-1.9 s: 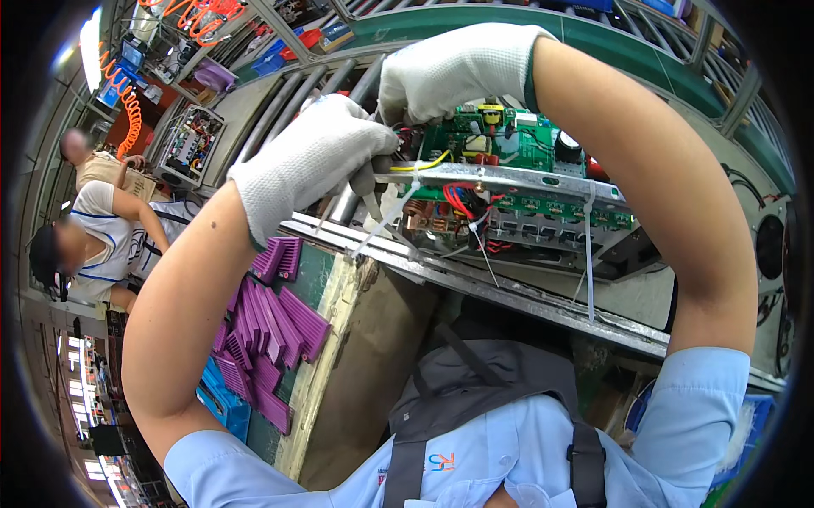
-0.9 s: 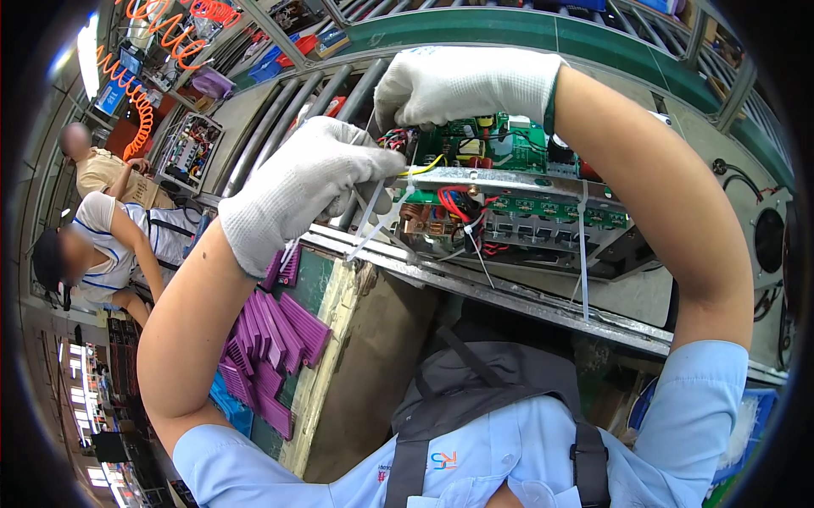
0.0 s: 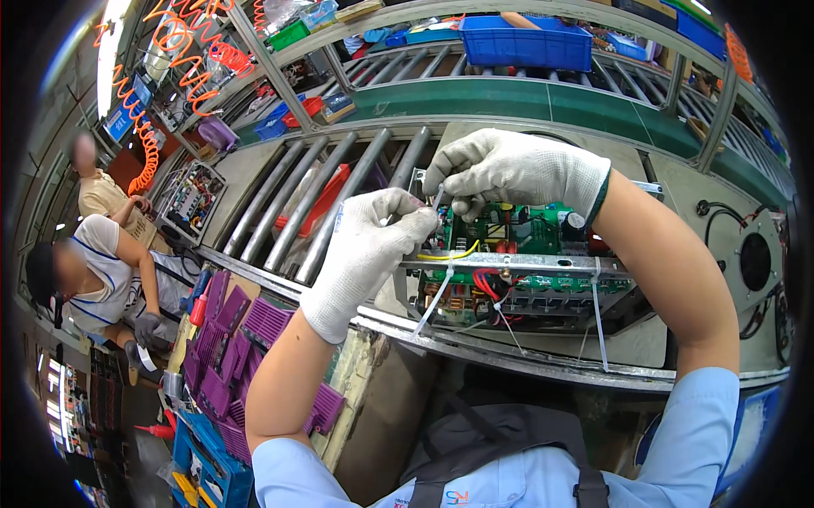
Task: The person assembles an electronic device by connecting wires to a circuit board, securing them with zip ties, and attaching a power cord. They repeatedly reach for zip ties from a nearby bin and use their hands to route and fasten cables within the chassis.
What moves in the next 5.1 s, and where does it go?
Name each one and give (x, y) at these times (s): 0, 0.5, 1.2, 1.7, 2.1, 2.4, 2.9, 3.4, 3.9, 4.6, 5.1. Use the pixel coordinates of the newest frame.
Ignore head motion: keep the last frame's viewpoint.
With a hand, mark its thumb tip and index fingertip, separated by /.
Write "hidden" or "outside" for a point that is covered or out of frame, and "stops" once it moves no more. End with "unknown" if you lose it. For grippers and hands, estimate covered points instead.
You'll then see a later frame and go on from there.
welding machine chassis with circuit boards: (528, 257) (528, 257) (528, 257) (553, 236) (574, 225) (608, 228) (629, 257) (634, 258) (613, 261) stops
white zip tie: (436, 201) (437, 203) (427, 160) (427, 160) (427, 160) (427, 160) (427, 160) (427, 160) hidden hidden hidden
red and black wire with ferrite ring: hidden hidden hidden hidden (549, 333) (549, 333) (549, 333) (549, 333) (549, 333) (567, 380) (625, 347)
left hand: (434, 213)/(431, 222) (432, 212)/(428, 218) (402, 186)/(407, 183) (382, 180)/(394, 179) (510, 278)/(499, 262) (548, 266)/(539, 272) (544, 136)/(522, 145) (544, 110)/(536, 145) (495, 258)/(483, 243) (579, 389)/(580, 377) (564, 364)/(566, 350)
right hand: (445, 189)/(432, 193) (437, 205)/(429, 206) (596, 159)/(572, 131) (669, 227)/(664, 202) (622, 122)/(609, 113) (698, 289)/(690, 253) (681, 336)/(704, 323) (710, 300)/(703, 283) (727, 309)/(724, 282) (591, 404)/(605, 375) (620, 346)/(619, 334)

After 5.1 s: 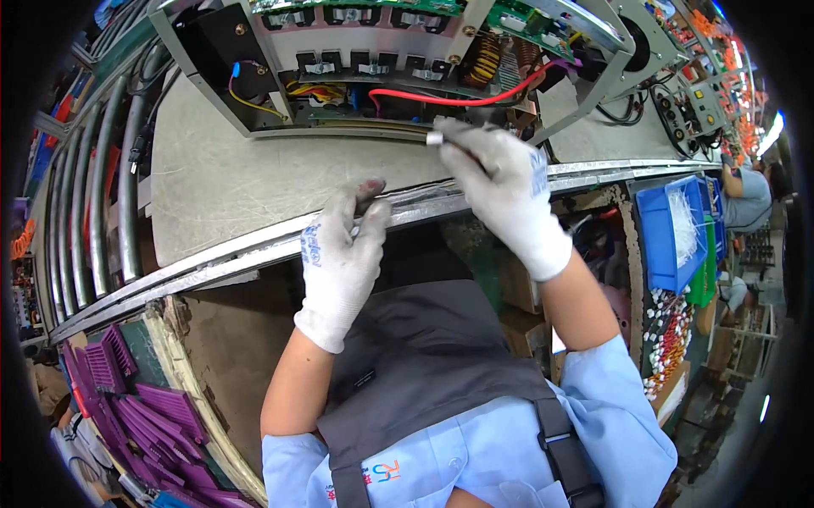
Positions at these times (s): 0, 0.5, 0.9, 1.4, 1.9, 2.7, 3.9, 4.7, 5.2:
red and black wire with ferrite ring: (466, 152) (479, 173) (489, 187) (478, 192) (471, 193) stops
left hand: (379, 207)/(375, 189) (373, 214)/(374, 204) (378, 216)/(378, 203) (368, 215)/(369, 197) (232, 120)/(218, 110) (237, 113)/(214, 120) (606, 352)/(597, 348) (553, 308)/(543, 307) (534, 307)/(524, 305)
right hand: (452, 151)/(444, 134) (467, 121)/(464, 114) (456, 119)/(456, 105) (457, 135)/(451, 120) (546, 104)/(552, 82) (592, 139)/(573, 103) (670, 288)/(665, 298) (660, 310)/(659, 312) (669, 310)/(665, 311)

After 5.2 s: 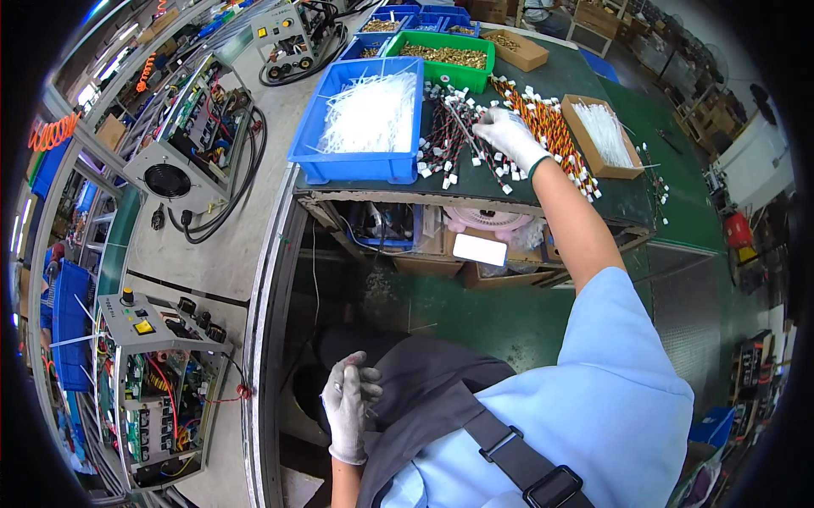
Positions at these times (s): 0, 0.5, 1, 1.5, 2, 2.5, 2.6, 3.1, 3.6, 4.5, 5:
white zip tie: hidden hidden hidden (390, 360) (339, 345) (352, 344) (353, 339) hidden hidden (162, 367) (169, 358)
red and green twisted wire: hidden hidden hidden hidden hidden hidden (454, 91) (348, 243) (271, 438) (151, 352) (152, 348)
left hand: (350, 364)/(361, 358) (363, 365)/(373, 359) (364, 364)/(377, 359) (363, 319)/(382, 301) (339, 338)/(353, 335) (365, 340)/(376, 336) (366, 335)/(377, 332) (289, 329)/(284, 299) (269, 447)/(259, 443) (156, 352)/(156, 350) (163, 344)/(160, 338)
right hand: (477, 127)/(482, 128) (474, 154)/(481, 148) (450, 109)/(456, 106) (452, 152)/(450, 154) (444, 111)/(447, 113) (463, 97)/(464, 103) (464, 95)/(466, 100) (383, 243)/(385, 246) (271, 431)/(269, 427) (147, 366)/(134, 366) (158, 364)/(140, 358)

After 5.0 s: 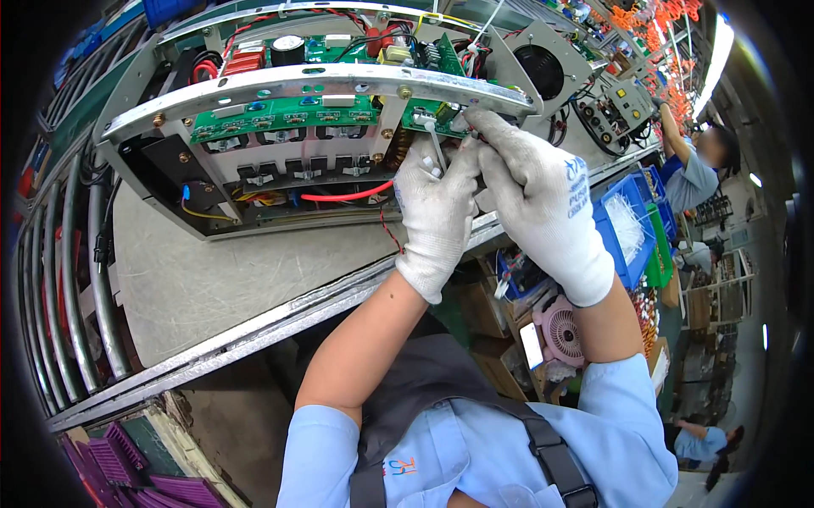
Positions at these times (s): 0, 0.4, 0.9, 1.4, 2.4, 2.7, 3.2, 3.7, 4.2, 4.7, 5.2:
white zip tie: (438, 150) (419, 217) (398, 293) (303, 255) (323, 266) (325, 292) (329, 336) (347, 343) (491, 300) (403, 302) (405, 150)
red and green twisted wire: (476, 132) (490, 166) (435, 219) (386, 216) (450, 182) hidden hidden hidden hidden hidden hidden
red and yellow twisted wire: hidden hidden hidden hidden hidden hidden hidden (664, 327) (576, 283) (463, 288) (457, 122)
left hand: (471, 143)/(465, 132) (432, 210)/(426, 188) (420, 294)/(404, 281) (326, 251)/(324, 237) (337, 263)/(334, 253) (328, 249)/(320, 233) (322, 269)/(319, 245) (352, 273)/(346, 255) (516, 303)/(503, 257) (436, 273)/(419, 244) (442, 142)/(437, 133)
right hand: (487, 158)/(474, 120) (485, 185)/(470, 145) (416, 283)/(416, 276) (370, 242)/(371, 239) (392, 210)/(396, 212) (389, 225)/(380, 204) (652, 349)/(650, 352) (661, 331)/(658, 334) (601, 295)/(599, 280) (458, 290)/(448, 259) (456, 128)/(462, 113)

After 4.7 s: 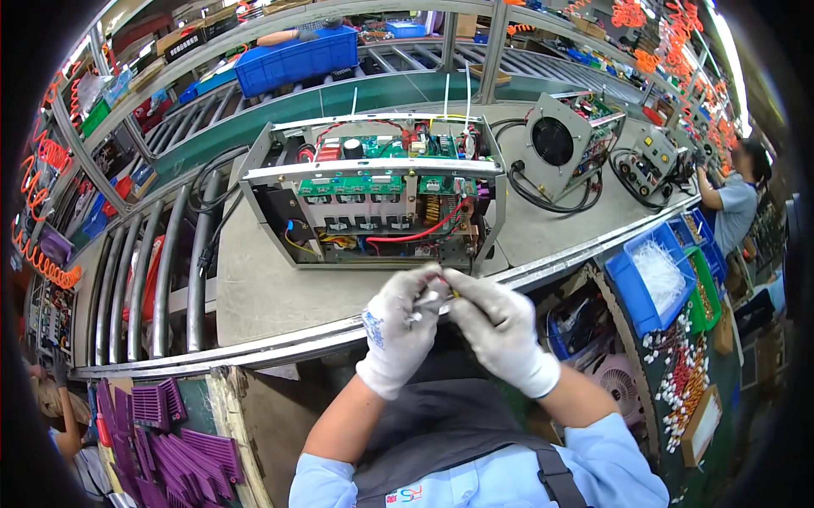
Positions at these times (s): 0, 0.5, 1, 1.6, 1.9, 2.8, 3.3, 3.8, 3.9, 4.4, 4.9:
white zip tie: (420, 305) (435, 212) (445, 207) (441, 209) (426, 231) (386, 291) (393, 298) (400, 297) (399, 296) (390, 287) (397, 280)
red and green twisted wire: hidden hidden hidden hidden hidden hidden hidden hidden hidden (467, 257) (494, 236)
red and yellow twisted wire: (454, 292) (450, 189) (447, 190) (441, 190) (476, 225) (487, 239) stops
left hand: (443, 286)/(433, 268) (457, 205)/(457, 200) (460, 194)/(462, 190) (461, 203)/(459, 206) (409, 261)/(415, 255) (403, 290)/(401, 294) (405, 296)/(405, 296) (406, 298)/(405, 295) (405, 298)/(405, 294) (408, 284)/(414, 282) (415, 276)/(421, 279)
right hand: (458, 300)/(450, 277) (456, 193)/(457, 183) (453, 197)/(449, 183) (457, 209)/(451, 185) (470, 246)/(458, 231) (445, 267)/(442, 256) (503, 238)/(444, 249) (431, 256)/(437, 253) (431, 255)/(434, 252) (433, 271)/(429, 265) (461, 235)/(461, 227)

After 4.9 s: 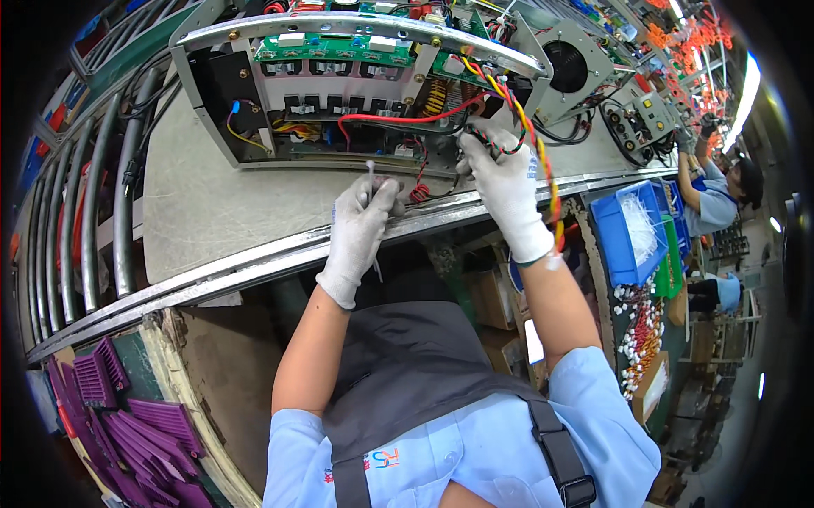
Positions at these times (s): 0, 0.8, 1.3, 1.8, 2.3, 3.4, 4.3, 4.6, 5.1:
welding machine chassis with circuit boards: (356, 83) (356, 83) (356, 83) (356, 83) (356, 83) (356, 83) (349, 86) (359, 42) (400, 64)
black power cord: (147, 102) (147, 102) (147, 102) (147, 102) (147, 102) (147, 102) outside outside outside
white zip tie: (370, 184) (381, 196) (376, 206) (371, 217) (374, 225) hidden hidden hidden hidden
red and green twisted wire: (511, 147) (500, 147) (498, 124) stops
red and yellow twisted wire: (539, 146) (539, 146) (503, 161) (466, 131) (489, 115) (467, 100) stops
left hand: (395, 181)/(399, 185) (401, 197)/(407, 203) (461, 251)/(460, 238) (388, 218)/(382, 218) (382, 220)/(380, 216) (185, 111)/(194, 115) (208, 2)/outside outside outside
right hand: (460, 138)/(458, 130) (459, 131)/(461, 129) (507, 229)/(489, 207) (423, 190)/(421, 185) (424, 151)/(431, 165) (458, 171)/(462, 155) (522, 176)/(557, 155) (495, 114)/(525, 87) (529, 135)/(554, 101)

